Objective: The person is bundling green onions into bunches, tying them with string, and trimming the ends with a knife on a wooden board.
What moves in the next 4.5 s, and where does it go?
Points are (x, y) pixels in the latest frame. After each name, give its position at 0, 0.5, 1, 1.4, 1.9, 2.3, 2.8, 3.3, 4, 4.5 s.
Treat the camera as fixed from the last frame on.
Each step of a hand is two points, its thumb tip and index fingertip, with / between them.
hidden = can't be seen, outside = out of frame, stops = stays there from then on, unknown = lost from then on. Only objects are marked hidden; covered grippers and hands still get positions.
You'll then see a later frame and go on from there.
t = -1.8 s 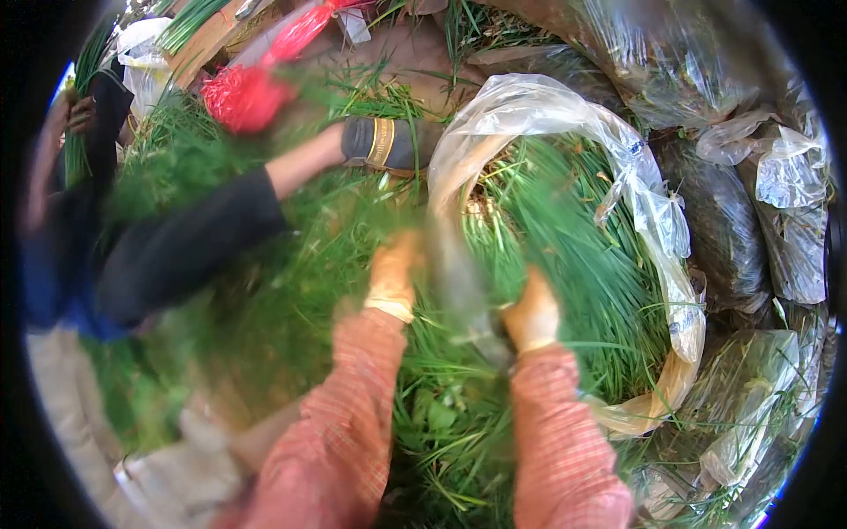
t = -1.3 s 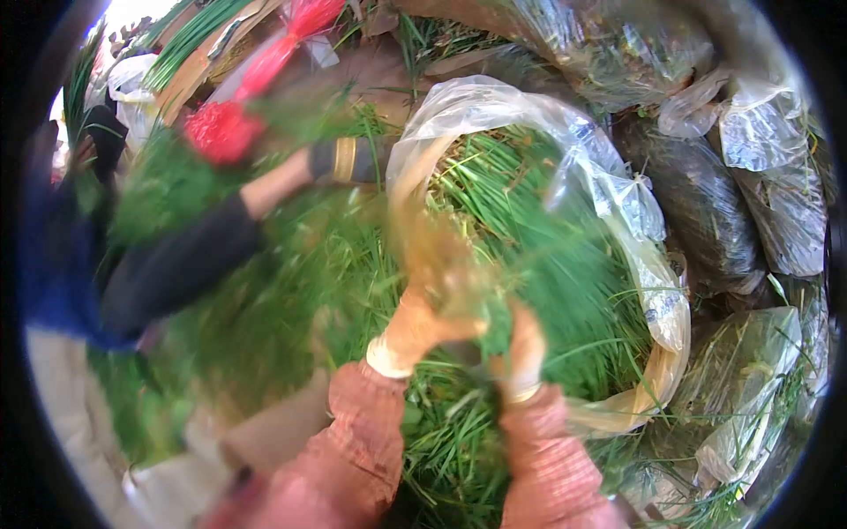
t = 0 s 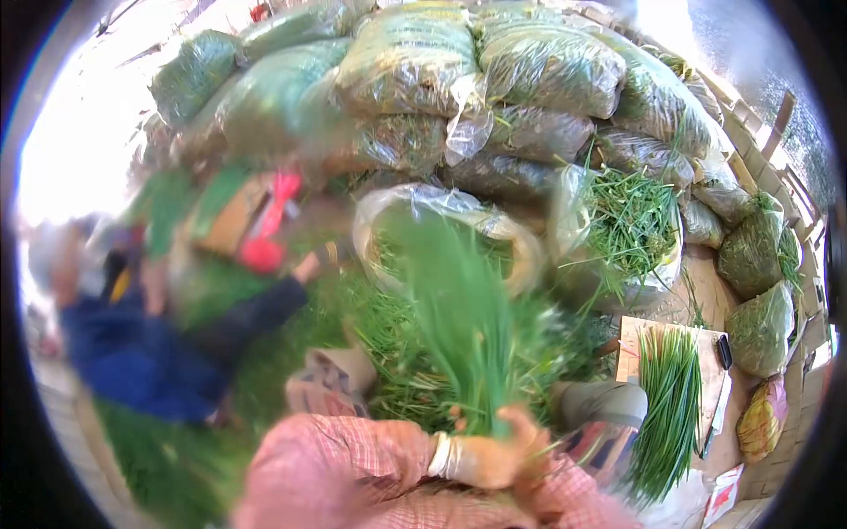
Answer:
bunch of green onions: (470, 331) (453, 355) (441, 389) (475, 379) (595, 354) (551, 389) (551, 406) (549, 365) (494, 400) (515, 380)
left hand: (497, 473)/(503, 468) (380, 394)/(380, 345) (351, 222)/(382, 241) (159, 101)/(177, 99) (451, 255)/(457, 235) (506, 265)/(515, 263) (312, 166)/(313, 157) (507, 390)/(512, 341) (488, 321)/(491, 339) (513, 318)/(513, 301)
right hand: (499, 411)/(462, 406) (491, 445)/(469, 425) (508, 460)/(479, 445) (550, 461)/(516, 435) (618, 459)/(597, 419) (599, 445)/(575, 409) (596, 455)/(573, 423) (555, 449)/(536, 440) (518, 463)/(503, 426) (566, 402)/(575, 379)

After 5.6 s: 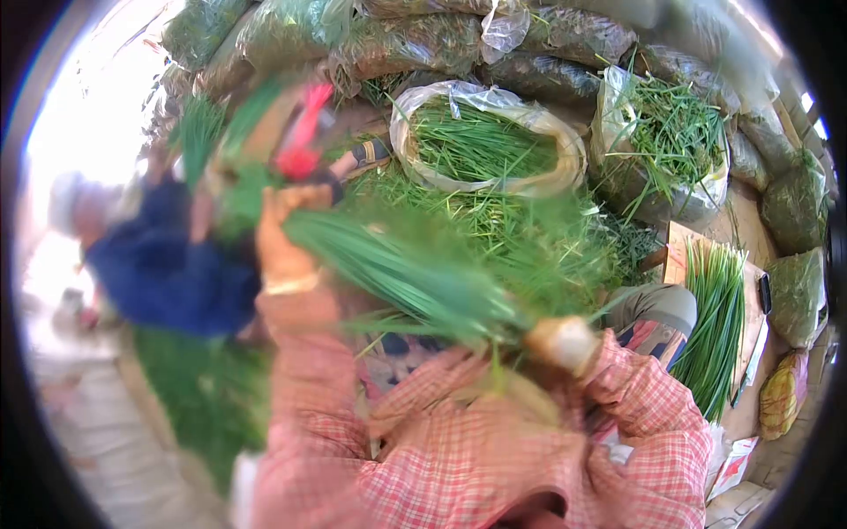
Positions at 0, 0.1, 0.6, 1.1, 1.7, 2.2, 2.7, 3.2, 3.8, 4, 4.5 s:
bunch of green onions: (404, 278) (350, 242) (360, 278) (387, 309) (370, 294) (369, 294) (379, 292) (383, 299) (388, 307) (381, 314) (355, 322)
left hand: (262, 186)/(275, 214) (217, 189)/(230, 213) (200, 165)/(236, 229) (252, 237)/(273, 239) (264, 328)/(282, 311) (249, 341)/(278, 321) (276, 336)/(290, 319) (297, 337)/(310, 322) (294, 328)/(308, 316) (290, 327)/(303, 317) (251, 330)/(269, 340)
right hand: (545, 338)/(543, 339) (584, 323)/(585, 327) (414, 284)/(380, 244) (486, 353)/(469, 337) (553, 301)/(532, 303) (403, 302)/(401, 303) (518, 284)/(508, 291) (525, 291)/(534, 255) (447, 251)/(449, 234) (532, 210)/(528, 220) (412, 294)/(433, 268)

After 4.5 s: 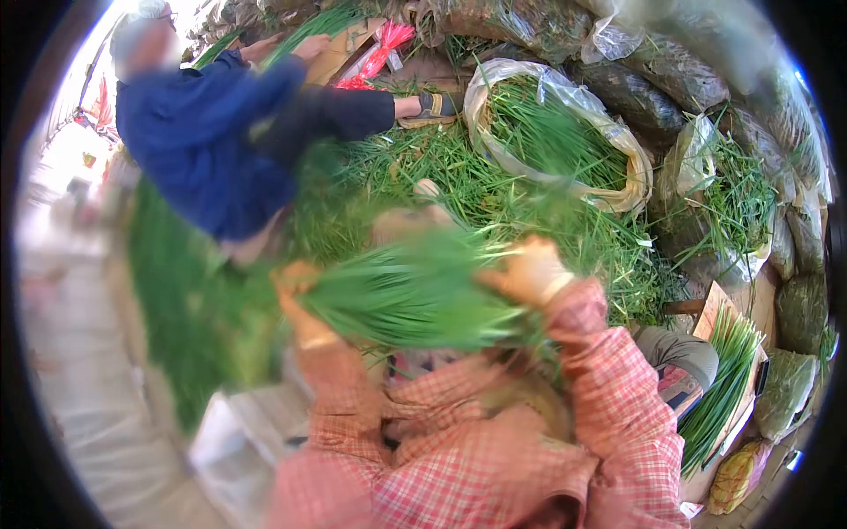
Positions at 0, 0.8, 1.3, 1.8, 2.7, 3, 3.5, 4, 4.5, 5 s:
bunch of green onions: (404, 291) (408, 308) (429, 322) (404, 338) (406, 291) (416, 283) (397, 278) (437, 283) (433, 292) (424, 292)
left hand: (275, 272)/(294, 287) (252, 304)/(268, 331) (270, 305)/(278, 321) (261, 303)/(271, 327) (250, 269)/(284, 287) (263, 269)/(295, 278) (273, 273)/(297, 280) (289, 281)/(320, 279) (290, 290)/(315, 286) (279, 291)/(304, 303)
right hand: (481, 278)/(506, 255) (487, 261)/(494, 250) (651, 251)/(647, 260) (522, 290)/(543, 280) (670, 271)/(663, 285) (545, 318)/(541, 303) (449, 300)/(450, 284) (640, 311)/(638, 311) (572, 291)/(564, 309) (476, 290)/(521, 248)

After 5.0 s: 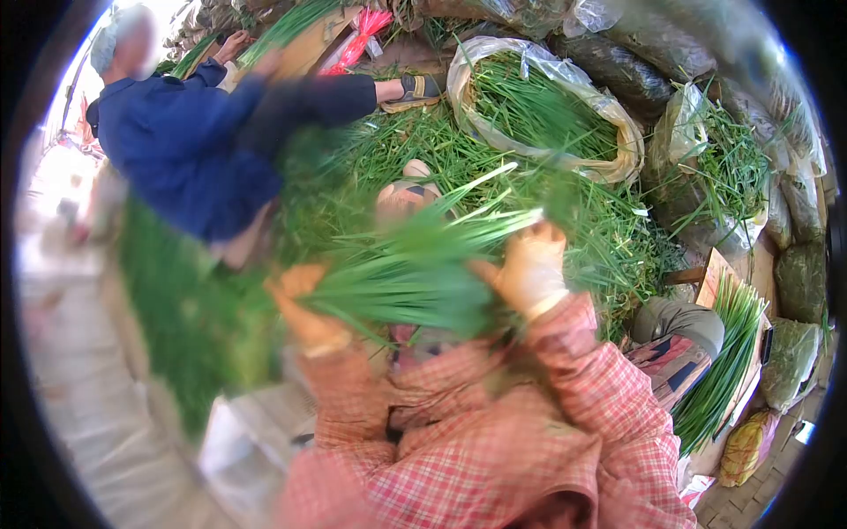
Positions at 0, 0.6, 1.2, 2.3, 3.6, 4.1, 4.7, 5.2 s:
bunch of green onions: (417, 271) (410, 281) (424, 278) (422, 280) (406, 308) (401, 304) (423, 309) (426, 319)
left hand: (268, 282)/(294, 293) (254, 283)/(276, 303) (271, 272)/(302, 301) (280, 299)/(308, 302) (247, 295)/(272, 320) (243, 276)/(272, 302) (279, 287)/(297, 306) (306, 285)/(323, 288)
right hand: (471, 265)/(515, 219) (470, 267)/(466, 255) (472, 288)/(468, 269) (627, 264)/(625, 258) (561, 272)/(575, 235) (496, 259)/(490, 257) (598, 264)/(603, 232) (571, 261)/(567, 271)

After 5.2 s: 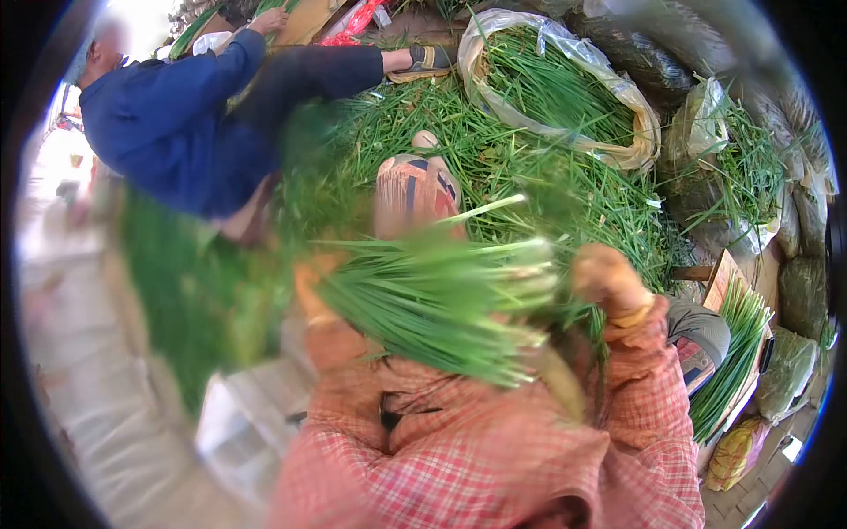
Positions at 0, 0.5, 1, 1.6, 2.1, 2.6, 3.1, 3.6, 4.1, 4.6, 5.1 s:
bunch of green onions: (426, 302) (421, 291) (429, 291) (427, 290) (434, 291) (436, 287) (428, 291) (432, 286) (393, 290) (371, 282) (370, 274)
left hand: (301, 263)/(319, 266) (283, 269)/(298, 282) (298, 274)/(311, 276) (298, 272)/(313, 267) (302, 269)/(315, 280) (306, 275)/(319, 286) (302, 273)/(313, 288) (298, 276)/(308, 293) (257, 267)/(282, 273) (236, 238)/(259, 272) (238, 242)/(273, 222)
right hand: (587, 254)/(581, 263) (512, 271)/(529, 256) (665, 237)/(659, 233) (515, 273)/(525, 246) (542, 262)/(555, 256) (731, 242)/(735, 242) (538, 255)/(550, 249) (726, 250)/(725, 251) (518, 261)/(526, 261) (577, 236)/(575, 242) (490, 274)/(493, 275)

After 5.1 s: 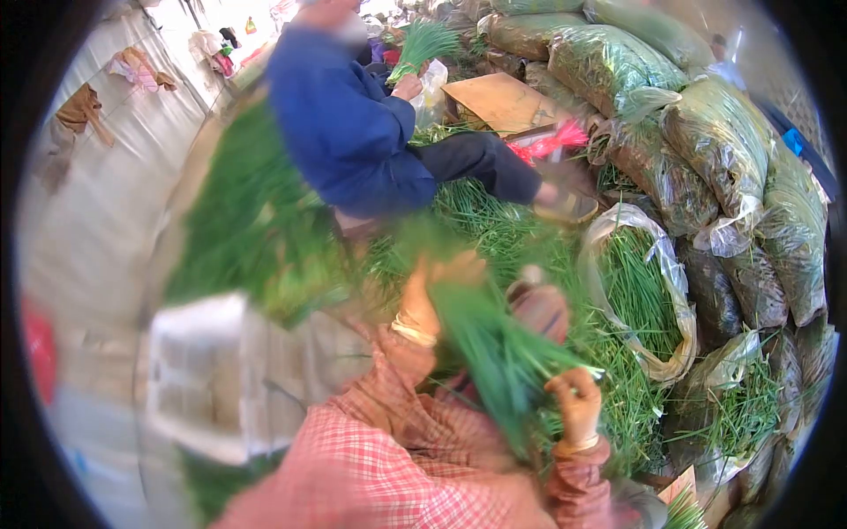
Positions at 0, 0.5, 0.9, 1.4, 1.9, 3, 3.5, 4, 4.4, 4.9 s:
bunch of green onions: (492, 337) (490, 357) (580, 280) (666, 437) (610, 383) (509, 389) (504, 396) (501, 399) (509, 405) (550, 343)
left hand: (425, 249)/(455, 258) (425, 247)/(427, 280) (590, 232)/(597, 287) (545, 524)/outside (554, 444)/(568, 420) (436, 425)/(459, 407) (427, 423)/(447, 405) (433, 423)/(454, 397) (437, 421)/(458, 404) (490, 397)/(493, 389)
right hand: (557, 383)/(557, 385) (584, 409)/(583, 416) (642, 463)/(582, 437) (665, 444)/(654, 411) (571, 399)/(560, 386) (709, 438)/(705, 434) (603, 413)/(602, 411) (586, 392)/(601, 387) (588, 404)/(593, 405) (613, 444)/(633, 434)

